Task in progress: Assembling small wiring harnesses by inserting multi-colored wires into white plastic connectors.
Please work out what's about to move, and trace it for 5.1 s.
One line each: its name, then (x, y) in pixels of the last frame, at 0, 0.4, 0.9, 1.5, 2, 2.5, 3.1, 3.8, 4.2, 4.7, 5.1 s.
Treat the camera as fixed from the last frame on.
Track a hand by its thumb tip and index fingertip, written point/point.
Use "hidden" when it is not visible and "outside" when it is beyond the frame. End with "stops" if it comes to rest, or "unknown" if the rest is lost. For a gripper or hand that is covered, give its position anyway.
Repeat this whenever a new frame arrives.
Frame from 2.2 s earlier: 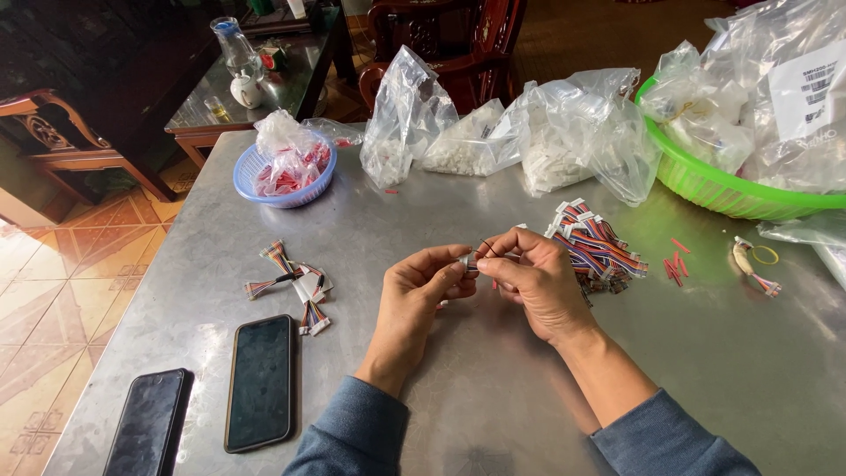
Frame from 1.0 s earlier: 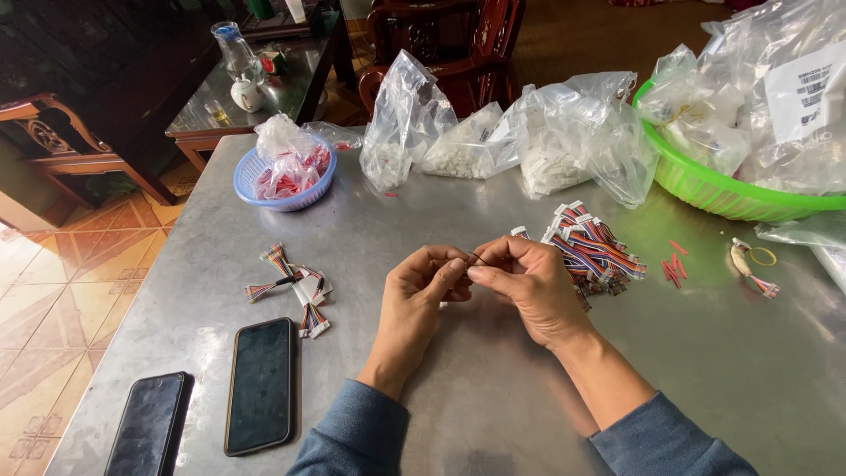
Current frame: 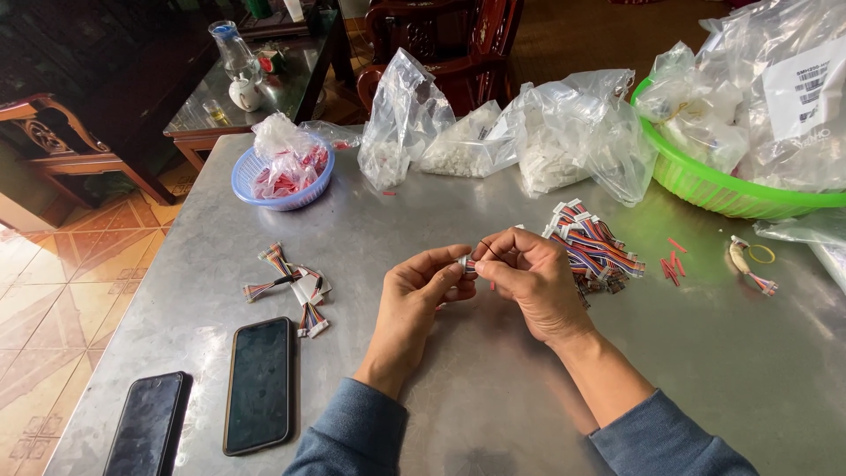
multicolored wire harness with white connector: (471, 266) (470, 265) (471, 266) (471, 268) (471, 267) (473, 268) (468, 268) (461, 275) (501, 247) hidden hidden
pile of multicolored wire harnesses: (591, 247) (591, 247) (591, 247) (591, 247) (591, 247) (591, 247) (591, 247) (591, 247) (591, 247) (561, 257) (528, 255)
left hand: (459, 268)/(466, 249) (460, 267)/(465, 249) (461, 268)/(466, 250) (461, 269)/(468, 255) (464, 261)/(469, 255) (462, 265)/(468, 251) (457, 268)/(465, 253) (444, 275)/(453, 261) (402, 293)/(423, 269) (464, 312)/(479, 304) (449, 298)/(461, 282)
right hand: (477, 267)/(482, 265) (478, 267)/(484, 266) (473, 266)/(483, 265) (474, 260)/(483, 261) (472, 265)/(478, 266) (476, 269)/(483, 267) (470, 268)/(476, 268) (460, 277)/(465, 279) (497, 246)/(505, 259) (558, 238)/(594, 216) (503, 291)/(548, 222)

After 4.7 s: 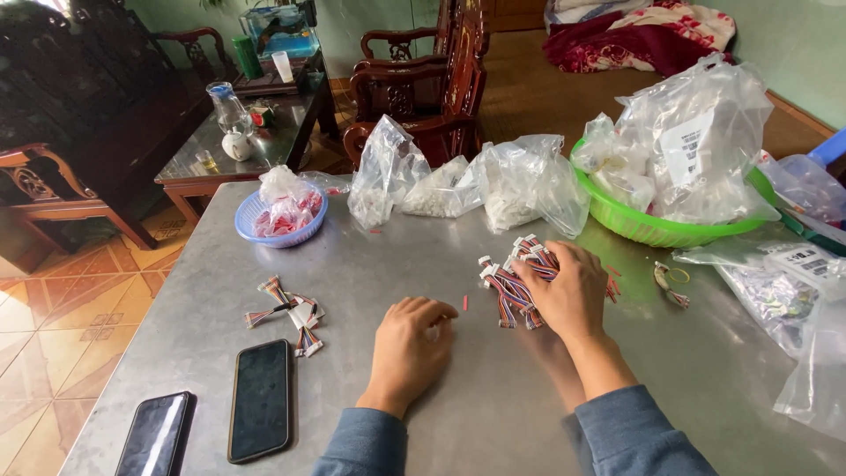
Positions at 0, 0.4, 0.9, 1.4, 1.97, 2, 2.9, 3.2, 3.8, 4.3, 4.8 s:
pile of multicolored wire harnesses: (521, 280) (494, 279) (454, 298) (447, 299) (445, 301) (445, 301) (444, 301) (443, 303) (443, 313) stops
left hand: (442, 327)/(454, 320) (429, 316)/(439, 303) (434, 299)/(431, 267) (431, 290)/(428, 288) (426, 292)/(431, 278) (426, 290)/(431, 277) (408, 302)/(417, 254) (417, 298)/(418, 264) (416, 288)/(421, 275) (404, 295)/(420, 279) (411, 298)/(419, 273)
right hand: (517, 264)/(546, 246) (475, 311)/(510, 252) (446, 337)/(457, 266) (453, 305)/(448, 289) (462, 304)/(454, 298) (463, 303)/(456, 296) (457, 297)/(455, 298) (462, 297)/(458, 297) (458, 304)/(452, 286) (441, 318)/(451, 269) (451, 320)/(446, 274)

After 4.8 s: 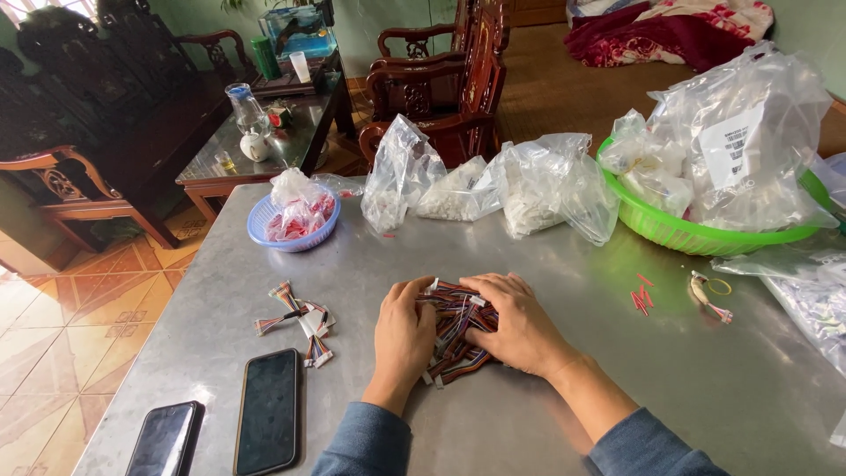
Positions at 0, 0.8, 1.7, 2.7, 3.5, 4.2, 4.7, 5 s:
left hand: (424, 308)/(433, 281) (429, 307)/(439, 278) (434, 311)/(437, 292) (442, 298)/(450, 284) (424, 293)/(435, 278) (455, 313)/(462, 291) (442, 294)/(443, 284) (428, 283)/(431, 276)
right hand: (466, 333)/(461, 283) (477, 332)/(461, 302) (488, 328)/(468, 301) (490, 323)/(466, 293) (491, 318)/(471, 288) (487, 309)/(468, 282) (479, 314)/(470, 293) (480, 307)/(476, 300)

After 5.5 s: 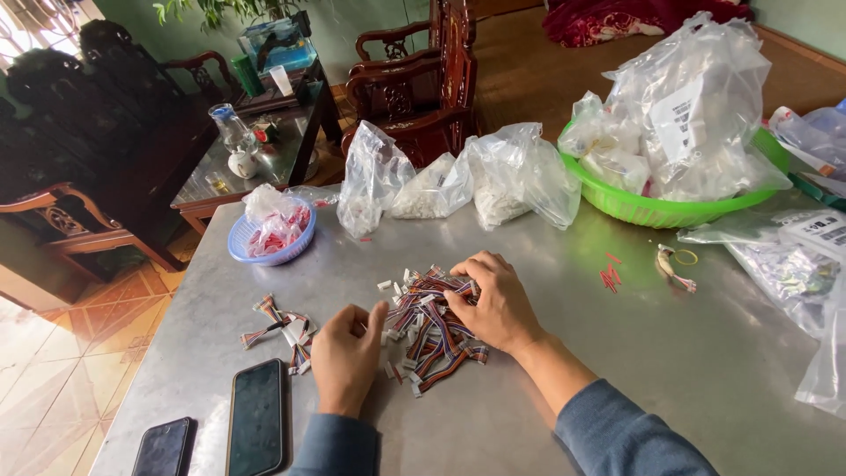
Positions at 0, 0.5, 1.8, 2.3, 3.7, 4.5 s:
pile of multicolored wire harnesses: (434, 327) (431, 313) (420, 294) (425, 298) (417, 291) (417, 287)
left hand: (384, 306)/(369, 339) (424, 349)/(409, 331) (413, 306)/(415, 301) (436, 356)/(403, 339) (422, 306)/(385, 288) (406, 300)/(409, 291)
right hand: (448, 292)/(455, 279) (442, 286)/(462, 290) (430, 319)/(420, 299) (437, 300)/(437, 289) (436, 290)/(423, 276) (430, 295)/(417, 283)

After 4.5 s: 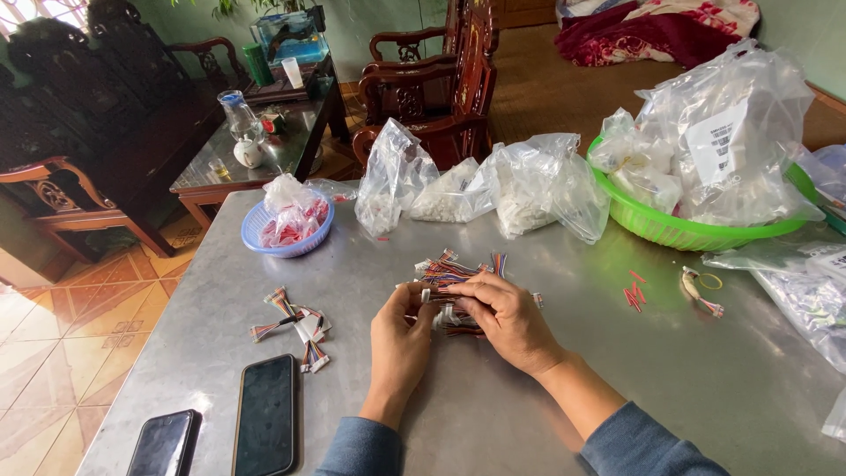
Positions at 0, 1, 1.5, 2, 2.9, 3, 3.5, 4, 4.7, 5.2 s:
pile of multicolored wire harnesses: (447, 291) (452, 294) (458, 296) (442, 292) (431, 289) (431, 289) (439, 287) (439, 285) (432, 280) (438, 277)
left hand: (434, 304)/(437, 294) (419, 302)/(393, 299) (432, 359)/(418, 353) (448, 337)/(433, 319) (462, 336)/(449, 323) (449, 323)/(439, 319) (417, 322)/(414, 310) (433, 327)/(435, 311) (437, 319)/(438, 314) (417, 289)/(418, 285)
right hand: (460, 301)/(448, 286) (460, 297)/(446, 272) (495, 282)/(499, 280) (529, 270)/(523, 271) (481, 287)/(473, 266) (480, 287)/(476, 266) (504, 277)/(499, 267) (473, 301)/(477, 305) (458, 307)/(461, 310) (486, 286)/(471, 276)

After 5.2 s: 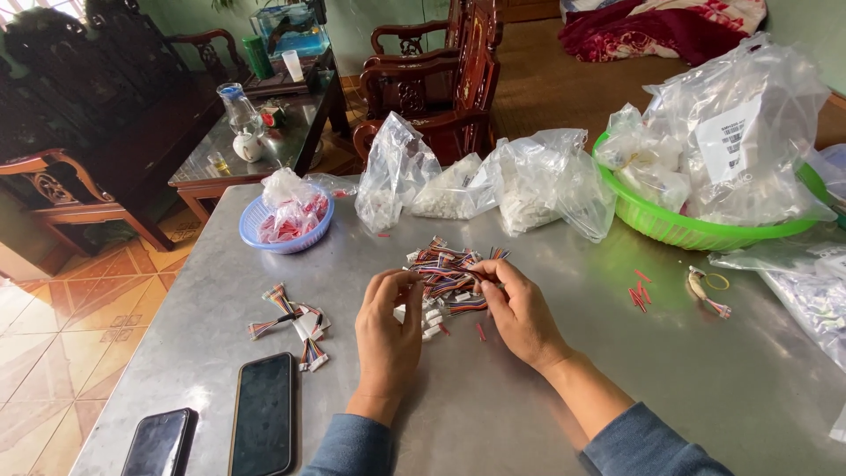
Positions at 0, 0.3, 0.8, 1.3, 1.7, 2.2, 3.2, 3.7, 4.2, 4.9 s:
multicolored ribbon wire harness: (463, 271) (454, 282) (501, 266) (481, 274) (480, 278) (464, 287) (465, 315) (467, 295) (476, 291) (449, 297)
left hand: (417, 286)/(418, 282) (417, 287)/(425, 283) (431, 299)/(429, 278) (479, 314)/(468, 300) (484, 320)/(457, 302) (459, 306)/(466, 312) (455, 301)/(447, 295) (469, 315)/(461, 312) (475, 308)/(474, 325) (445, 308)/(447, 307)
right hand: (488, 283)/(472, 273) (464, 293)/(466, 296) (498, 270)/(478, 270) (464, 281)/(435, 292) (457, 284)/(467, 307) (451, 302)/(453, 308) (448, 303)/(462, 313) (451, 296)/(465, 308) (469, 281)/(478, 292) (441, 296)/(444, 297)

